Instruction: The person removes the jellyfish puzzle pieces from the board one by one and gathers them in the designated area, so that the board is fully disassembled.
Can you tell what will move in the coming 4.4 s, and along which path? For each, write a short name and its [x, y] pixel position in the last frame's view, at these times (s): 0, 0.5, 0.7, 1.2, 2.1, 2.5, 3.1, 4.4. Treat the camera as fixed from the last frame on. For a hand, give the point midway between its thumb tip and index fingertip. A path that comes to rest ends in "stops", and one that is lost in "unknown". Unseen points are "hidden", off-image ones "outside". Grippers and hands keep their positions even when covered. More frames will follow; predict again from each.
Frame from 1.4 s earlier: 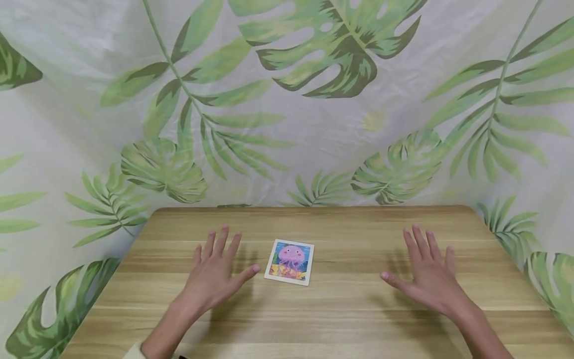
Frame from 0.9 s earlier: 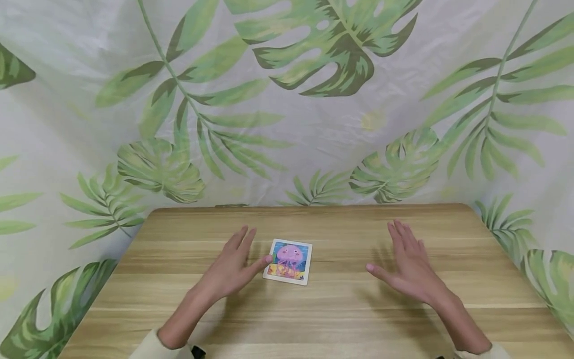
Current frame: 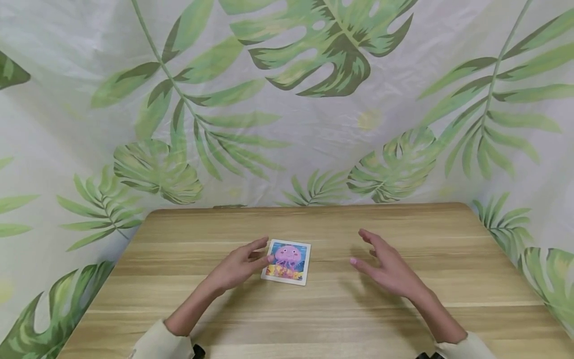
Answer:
white jellyfish puzzle board: [286, 262] [296, 264] [304, 265] [314, 264] stops
light blue corner puzzle piece: [278, 248] [287, 251] [294, 252] [302, 252] stops
pink jellyfish face puzzle piece: [289, 250] [297, 254] [305, 254] [313, 253] [314, 251] [314, 250] [314, 251] hidden
blue and pink corner puzzle piece: [301, 251] [310, 254] [317, 253] [325, 251] [326, 250] [326, 249] [326, 249] hidden
left hand: [261, 246] [275, 256] [284, 258] [293, 257] [295, 254] [295, 254] [286, 257] [288, 266]
right hand: [344, 243] [336, 246] [333, 249] [323, 252] [319, 250] [320, 249] [309, 247] [294, 247]

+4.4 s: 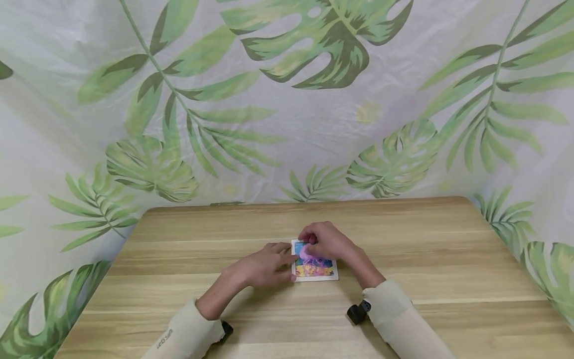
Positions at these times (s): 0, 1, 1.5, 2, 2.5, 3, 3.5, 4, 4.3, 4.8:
light blue corner puzzle piece: [300, 247] [300, 247] [300, 247] [300, 247] [300, 247] [300, 247] [307, 247] [320, 249] [328, 249] [341, 250]
right hand: [292, 244] [293, 246] [290, 246] [289, 247] [291, 245] [290, 242] [298, 240] [311, 243] [317, 244] [329, 244]

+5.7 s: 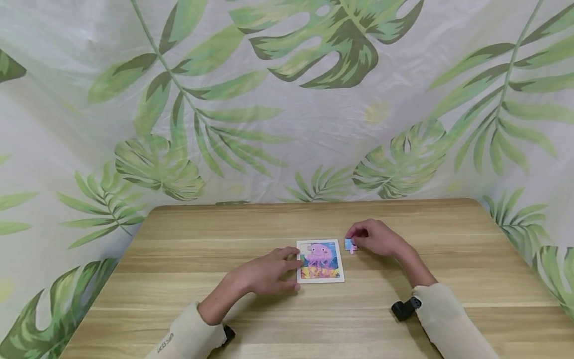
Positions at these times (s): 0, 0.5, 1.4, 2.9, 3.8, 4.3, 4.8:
right hand: [339, 239] [338, 239] [315, 243] [306, 246] [309, 244] [309, 242] [316, 242]

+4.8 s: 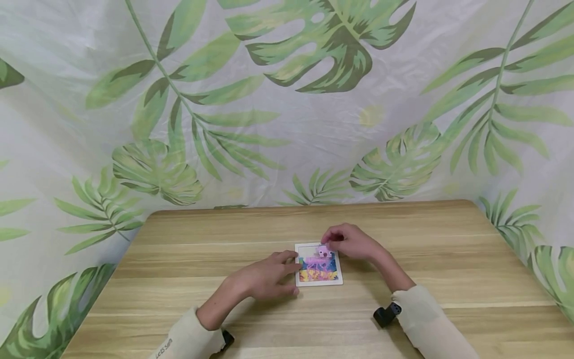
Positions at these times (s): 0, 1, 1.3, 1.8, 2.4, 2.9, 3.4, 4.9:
pink jellyfish face puzzle piece: [323, 251] [352, 250] [362, 250] [368, 251] [367, 247] stops
right hand: [314, 244] [340, 244] [349, 244] [354, 245] stops

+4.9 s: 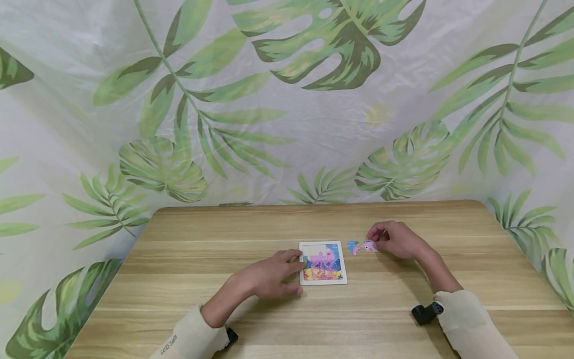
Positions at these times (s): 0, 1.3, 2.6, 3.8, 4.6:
right hand: [360, 242] [331, 243] [321, 249] [319, 247] [323, 242]

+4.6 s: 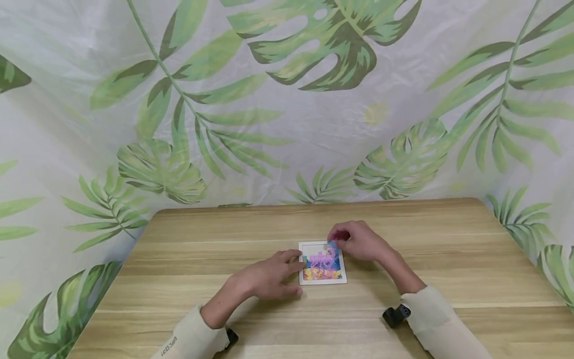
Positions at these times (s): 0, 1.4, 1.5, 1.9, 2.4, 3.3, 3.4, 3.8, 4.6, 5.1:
blue and pink corner puzzle piece: [333, 246] [387, 247] stops
right hand: [322, 242] [372, 240] [373, 240] [374, 241] [372, 241] [373, 242] [372, 242] [370, 241] [330, 248] [311, 252]

